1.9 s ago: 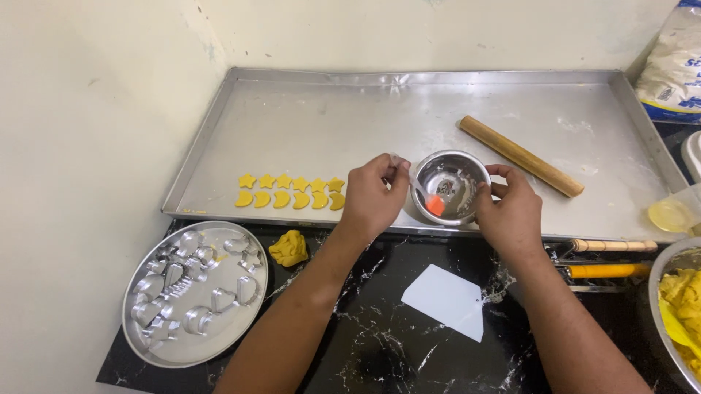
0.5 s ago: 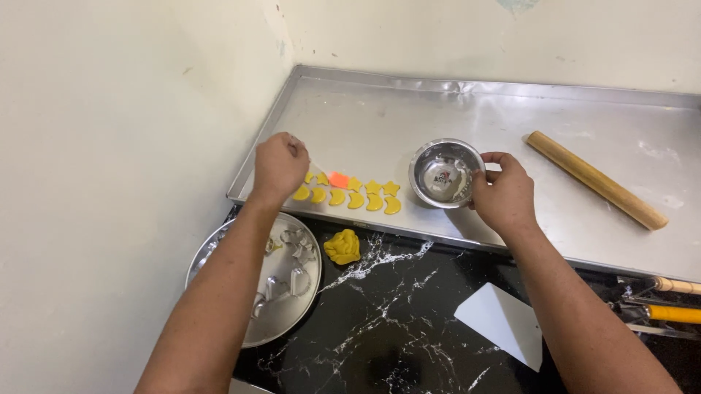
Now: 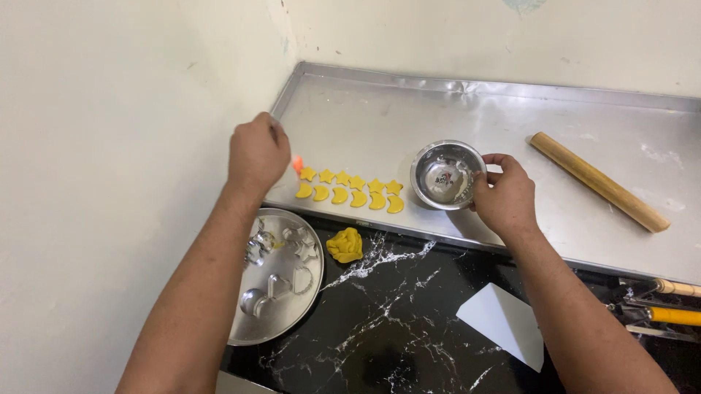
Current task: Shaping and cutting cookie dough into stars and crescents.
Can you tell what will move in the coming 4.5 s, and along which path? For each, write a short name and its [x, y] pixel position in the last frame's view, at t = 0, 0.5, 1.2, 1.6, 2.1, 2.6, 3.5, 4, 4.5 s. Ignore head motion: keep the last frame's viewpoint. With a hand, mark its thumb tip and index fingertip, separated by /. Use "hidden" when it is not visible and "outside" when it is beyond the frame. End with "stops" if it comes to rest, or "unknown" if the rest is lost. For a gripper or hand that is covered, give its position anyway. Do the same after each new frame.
small steel bowl: [448, 175] [442, 172] [448, 169] [454, 168] [461, 167] [455, 168] [443, 171] [437, 172] [436, 168]
orange pastry brush with clear handle: [292, 158] [389, 158] [429, 176] [399, 162] [359, 173] [376, 172] [329, 170] [301, 163] [412, 163]
left hand: [277, 126]/[276, 132] [377, 127]/[375, 130] [417, 151]/[412, 155] [368, 140]/[372, 144] [339, 145]/[336, 149] [362, 142]/[359, 147] [310, 139]/[308, 144] [287, 134]/[285, 137] [398, 141]/[398, 140]
right hand: [476, 173]/[483, 163] [470, 172]/[473, 159] [474, 169]/[477, 158] [482, 171]/[488, 159] [490, 170]/[498, 158] [482, 171]/[490, 159] [469, 173]/[476, 162] [463, 172]/[469, 161] [462, 168]/[467, 158]

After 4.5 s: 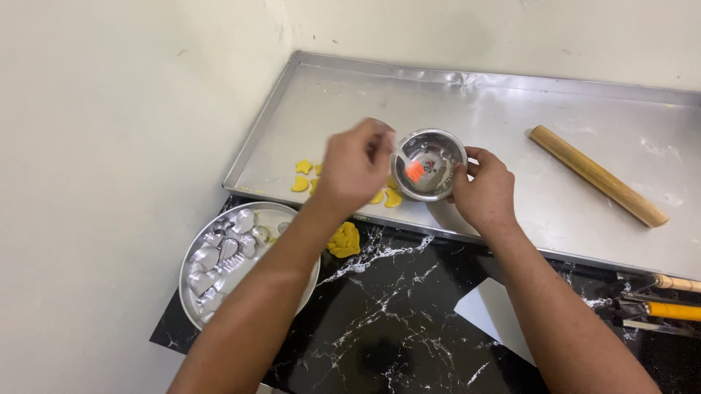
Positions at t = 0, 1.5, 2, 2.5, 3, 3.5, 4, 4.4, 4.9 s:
small steel bowl: [429, 164] [424, 165] [423, 166] [423, 166] [454, 168] [452, 169] [448, 168] [439, 173] [471, 183]
orange pastry brush with clear handle: [404, 159] [310, 157] [314, 155] [335, 152] [362, 168] [371, 168] [358, 173] [292, 158] [421, 156]
left hand: [389, 136]/[389, 135] [295, 130]/[294, 134] [292, 129]/[295, 132] [305, 135]/[310, 133] [341, 144]/[343, 148] [355, 141]/[353, 142] [343, 144]/[341, 145] [268, 132]/[268, 134] [388, 133]/[394, 133]
right hand: [456, 164]/[461, 154] [452, 164]/[459, 154] [450, 164]/[457, 153] [450, 165]/[457, 154] [483, 170]/[492, 158] [480, 171]/[486, 159] [478, 169]/[483, 157] [467, 174]/[473, 162] [498, 184]/[502, 172]

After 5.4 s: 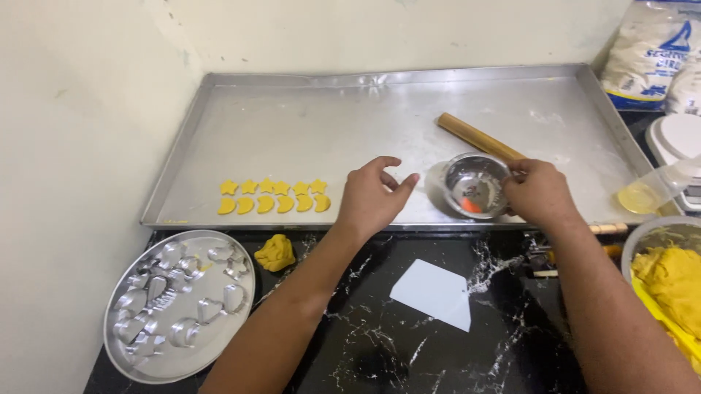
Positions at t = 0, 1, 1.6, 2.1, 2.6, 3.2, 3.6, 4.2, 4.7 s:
small steel bowl: [478, 185] [536, 197] stops
orange pastry brush with clear handle: [455, 195] [515, 186] stops
small lump of yellow dough: [275, 253] [275, 253] [357, 247] [441, 242] [420, 265] [397, 291] [400, 262] [410, 249] [412, 241]
white plastic dough scraper: [435, 293] [426, 296] [481, 272] [496, 286] stops
left hand: [416, 178]/[398, 165] [307, 270]/[287, 228] [289, 266]/[298, 237] [443, 265]/[452, 221] [385, 210]/[388, 210] [368, 198]/[367, 202] [393, 217]/[390, 215] [400, 216]/[401, 246] [415, 237]/[408, 231]
right hand: [507, 185]/[511, 168] [417, 294]/[424, 254] [474, 285]/[488, 240] [467, 197]/[417, 213] [376, 286]/[395, 282] [378, 294]/[394, 289] [398, 237]/[394, 238] [424, 235]/[412, 248] [426, 227]/[414, 242]

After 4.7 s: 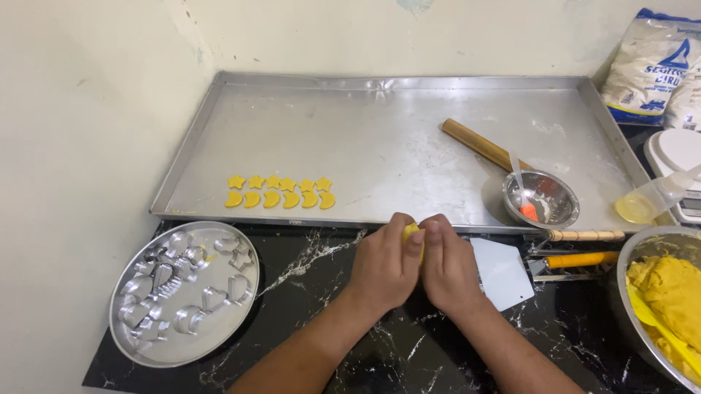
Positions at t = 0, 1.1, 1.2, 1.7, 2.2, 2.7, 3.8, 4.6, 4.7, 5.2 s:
small lump of yellow dough: [415, 239] [432, 274] [434, 273] [423, 255] [420, 257] [418, 259] [414, 260] [443, 227] [438, 231] [421, 246]
left hand: [421, 231]/[413, 228] [474, 297]/[447, 230] [474, 282]/[448, 242] [431, 227]/[434, 255] [404, 216]/[413, 181] [347, 209]/[387, 188] [386, 205]/[406, 245] [426, 230]/[397, 188] [420, 226]/[404, 200] [412, 212]/[404, 236]
right hand: [430, 224]/[417, 239] [508, 215]/[439, 203] [519, 220]/[449, 202] [453, 226]/[443, 189] [412, 255]/[416, 190] [397, 269]/[393, 220] [508, 229]/[490, 187] [452, 199]/[445, 215] [444, 200]/[440, 225] [452, 214]/[423, 201]

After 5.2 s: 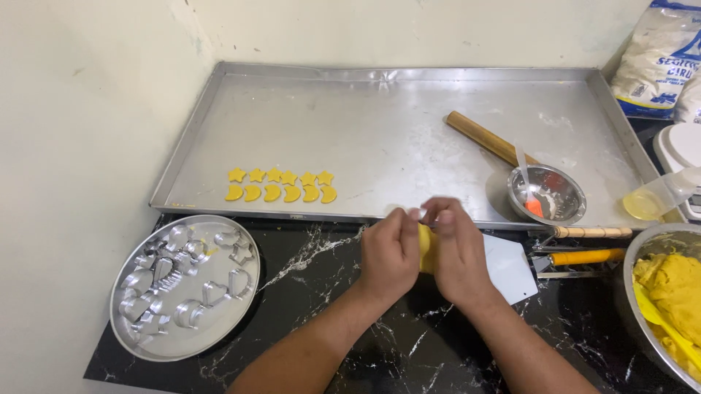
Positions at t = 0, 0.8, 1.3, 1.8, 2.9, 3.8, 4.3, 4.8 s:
small lump of yellow dough: [425, 247] [416, 239] [427, 249] [410, 237] [421, 252] [414, 249] [417, 247] [427, 257]
left hand: [417, 212]/[407, 236] [388, 200]/[394, 235] [425, 222]/[411, 244] [426, 224]/[423, 225] [412, 215]/[411, 231] [394, 206]/[398, 245] [396, 202]/[399, 237] [423, 222]/[422, 237]
right hand: [458, 216]/[428, 201] [443, 220]/[426, 239] [431, 229]/[418, 239] [436, 212]/[439, 233] [430, 224]/[418, 240] [431, 219]/[427, 242] [452, 213]/[420, 230] [437, 221]/[426, 253]

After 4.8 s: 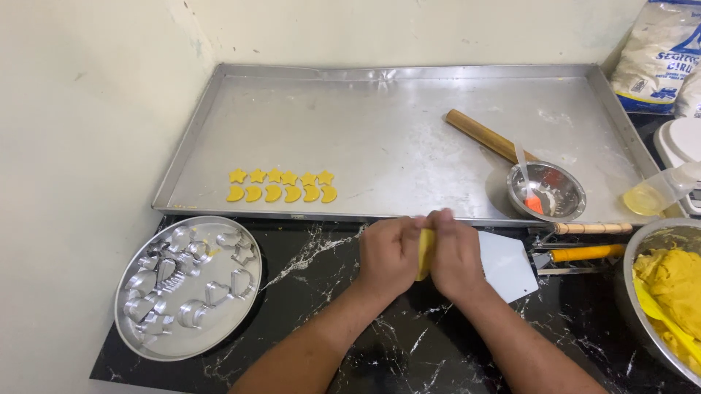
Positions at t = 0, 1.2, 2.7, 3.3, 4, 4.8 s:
small lump of yellow dough: [425, 252] [416, 252] [408, 227] [416, 231] [421, 236] [409, 232]
left hand: [420, 217]/[420, 232] [407, 205]/[404, 233] [405, 208]/[400, 220] [409, 218]/[410, 211] [419, 237]/[417, 208] [416, 222]/[410, 222]
right hand: [434, 216]/[424, 248] [409, 228]/[418, 242] [430, 215]/[419, 217] [429, 225]/[422, 213] [431, 231]/[428, 233] [428, 233]/[422, 208]

